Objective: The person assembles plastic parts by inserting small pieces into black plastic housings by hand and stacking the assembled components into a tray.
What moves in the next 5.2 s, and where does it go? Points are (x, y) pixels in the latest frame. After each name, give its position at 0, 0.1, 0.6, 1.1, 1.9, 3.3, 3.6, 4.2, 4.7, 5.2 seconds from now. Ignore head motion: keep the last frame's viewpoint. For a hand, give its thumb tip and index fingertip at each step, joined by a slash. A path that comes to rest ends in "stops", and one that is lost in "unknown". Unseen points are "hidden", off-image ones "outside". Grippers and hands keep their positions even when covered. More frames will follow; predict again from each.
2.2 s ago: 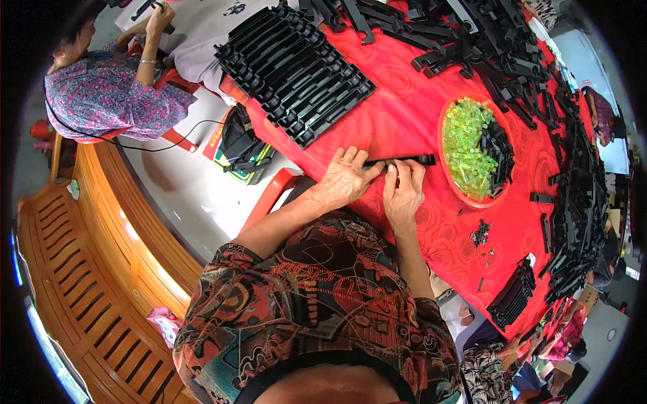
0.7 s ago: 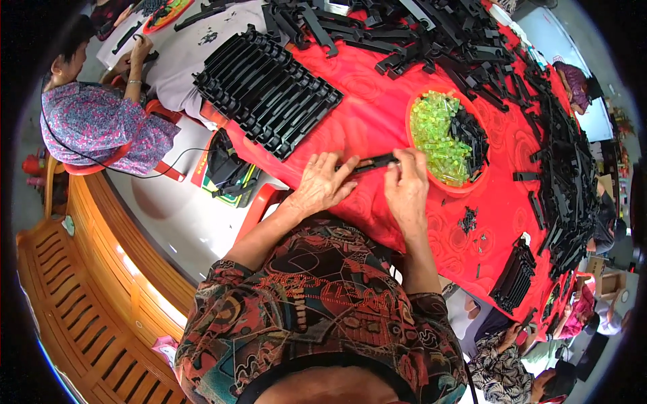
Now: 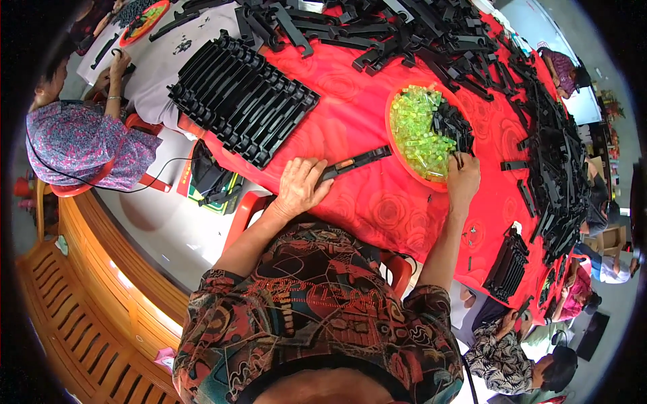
thin metal hand tool: (459, 162) (460, 161) (452, 178) (382, 179) (385, 165) (369, 162) (365, 159) (364, 156) (361, 157) (375, 164)
small black plastic insert: hidden (455, 153) (430, 168) (355, 181) (353, 163) (349, 163) (348, 164) (349, 164) stops
left hand: (329, 180)/(324, 160) (329, 180)/(324, 161) (339, 190)/(335, 169) (347, 189)/(344, 188) (318, 181)/(317, 168) (328, 183)/(335, 166) (327, 184)/(335, 167) (327, 183)/(336, 167) (327, 183)/(337, 167) (329, 183)/(341, 164)
right hand: (453, 157)/(457, 155) (453, 156)/(458, 156) (440, 162)/(445, 158) (364, 175)/(369, 172) (364, 158)/(366, 160) (354, 159)/(362, 163) (353, 159)/(362, 161) (353, 159)/(364, 160) (352, 159)/(363, 158) (364, 159)/(365, 157)

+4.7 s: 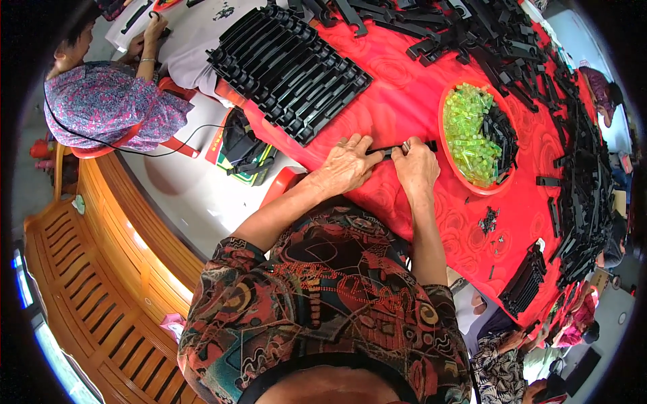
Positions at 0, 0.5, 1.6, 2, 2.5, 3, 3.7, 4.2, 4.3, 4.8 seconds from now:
long black plastic housing: (390, 153) (393, 152) (397, 151) (399, 151) (390, 155) (386, 156) (384, 158) (380, 158) (379, 158) (365, 129)
thin metal hand tool: (405, 147) (418, 156) (425, 151) (428, 149) (416, 154) (404, 152) (398, 153) (392, 152) (392, 151) hidden
small black plastic insert: (391, 153) (396, 151) (406, 149) (407, 149) (395, 153) (391, 154) (390, 156) (386, 156) (384, 155) (373, 124)
left hand: (367, 169)/(379, 154) (369, 169)/(384, 152) (373, 170)/(392, 150) (375, 170)/(393, 150) (361, 176)/(380, 157) (360, 179)/(377, 158) (359, 180)/(378, 159) (360, 177)/(376, 158) (362, 176)/(373, 159) (347, 152)/(347, 137)
right hand: (396, 148)/(407, 148) (408, 150)/(408, 148) (437, 154)/(428, 140) (454, 131)/(431, 118) (439, 134)/(420, 124) (429, 131)/(419, 120) (425, 128)/(412, 121) (416, 121)/(402, 118) (416, 120)/(401, 118) (442, 151)/(426, 143)

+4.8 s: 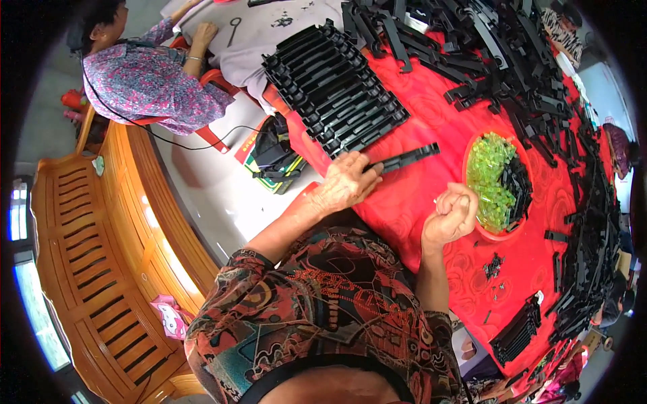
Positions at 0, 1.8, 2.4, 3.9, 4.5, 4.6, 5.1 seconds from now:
long black plastic housing: (396, 162) hidden hidden (357, 152) (359, 150) (358, 149) (367, 139)
thin metal hand tool: hidden (398, 213) (385, 210) (399, 217) (389, 210) stops
left hand: (376, 180)/(379, 166) (428, 120)/(430, 110) (447, 99)/(445, 85) (392, 183)/(398, 171) (343, 172)/(339, 152) (340, 171)/(337, 155) (355, 156)/(350, 146)
right hand: (462, 194)/(450, 184) (395, 195)/(397, 193) (387, 197)/(391, 194) (395, 197)/(398, 194) (388, 193)/(393, 184) stops

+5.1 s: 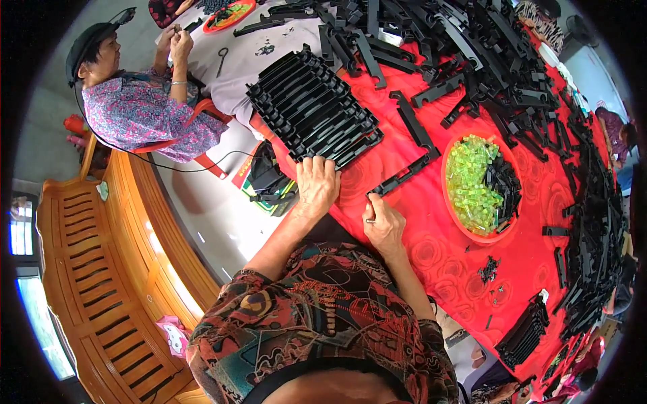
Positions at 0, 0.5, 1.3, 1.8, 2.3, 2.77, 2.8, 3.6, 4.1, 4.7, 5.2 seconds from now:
long black plastic housing: (349, 156) (351, 151) (359, 148) (357, 140) (352, 130) hidden hidden hidden hidden hidden hidden
long black plastic housing: (404, 175) (405, 175) (406, 174) (406, 173) (403, 175) (404, 174) (403, 173) (389, 177) (387, 180) (395, 189) (386, 194)
long black plastic housing: (413, 122) (413, 122) (413, 122) (413, 122) (413, 122) (413, 122) (413, 122) (413, 122) (413, 122) (412, 136) (425, 107)
left hand: (337, 173)/(331, 164) (342, 169)/(339, 171) (351, 165)/(349, 143) (350, 155)/(349, 134) (345, 146)/(346, 126) (371, 192)/(371, 176) (373, 194)/(372, 178) (357, 187)/(361, 175) (388, 153)/(402, 141) (405, 150)/(417, 147) (421, 136)/(436, 123)
right hand: (370, 205)/(372, 194) (369, 205)/(372, 194) (371, 205)/(373, 193) (371, 205)/(374, 192) (371, 205)/(373, 192) (373, 206)/(374, 199) (374, 207)/(375, 200) (375, 213)/(377, 212) (377, 208)/(381, 192) (374, 203)/(384, 195) (365, 209)/(374, 201)

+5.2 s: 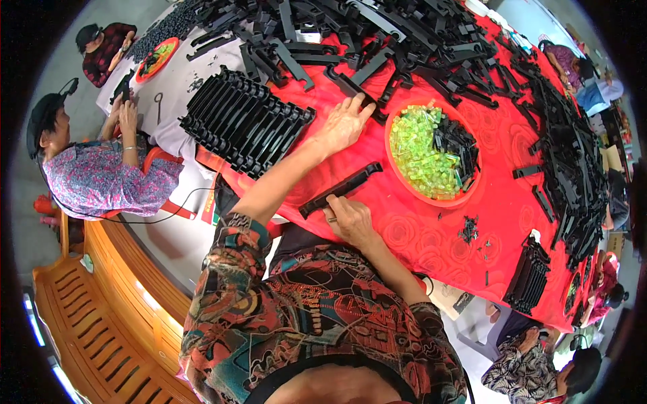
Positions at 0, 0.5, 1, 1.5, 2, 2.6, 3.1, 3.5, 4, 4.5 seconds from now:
long black plastic housing: (356, 94) (346, 106) stops
thin metal hand tool: (332, 219) (363, 215) (417, 166) (394, 186) (357, 188) (348, 191) (344, 195) (354, 190) (365, 185) (335, 190)
small translucent green piece: hidden hidden (418, 158) (371, 182) (338, 186) (338, 185) hidden hidden hidden hidden
left hand: (360, 122)/(372, 105) (325, 211)/(317, 185) (322, 204)/(318, 187) (325, 207)/(323, 188) (324, 206)/(324, 192) (326, 206)/(330, 187) (326, 206)/(330, 190) (326, 206)/(329, 191) (328, 205)/(328, 193) (329, 206)/(329, 197)
right hand: (326, 209)/(332, 198) (359, 199)/(362, 190) (418, 167)/(415, 157) (378, 172)/(382, 168) (345, 179)/(350, 180) (342, 184)/(345, 179) (337, 191)/(340, 185) (349, 186)/(348, 180) (383, 161)/(360, 165) (348, 164)/(330, 167)

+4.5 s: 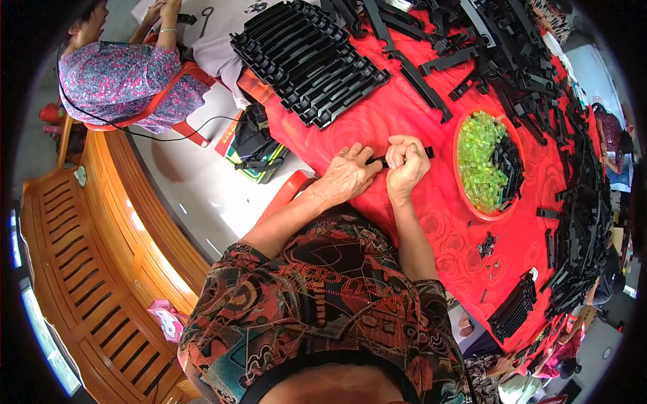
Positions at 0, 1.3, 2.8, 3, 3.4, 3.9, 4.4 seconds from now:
thin metal hand tool: (390, 165) (403, 160) (433, 175) (465, 197) (503, 218) (507, 215) (504, 199)
left hand: (372, 177)/(375, 168) (371, 176)/(376, 166) (372, 177)/(382, 154) stops
right hand: (412, 143)/(392, 139) (431, 140)/(409, 141) (425, 154)/(419, 152) (461, 176)/(460, 174) (500, 203)/(502, 200) (505, 204)/(508, 202) (503, 194)/(506, 194)

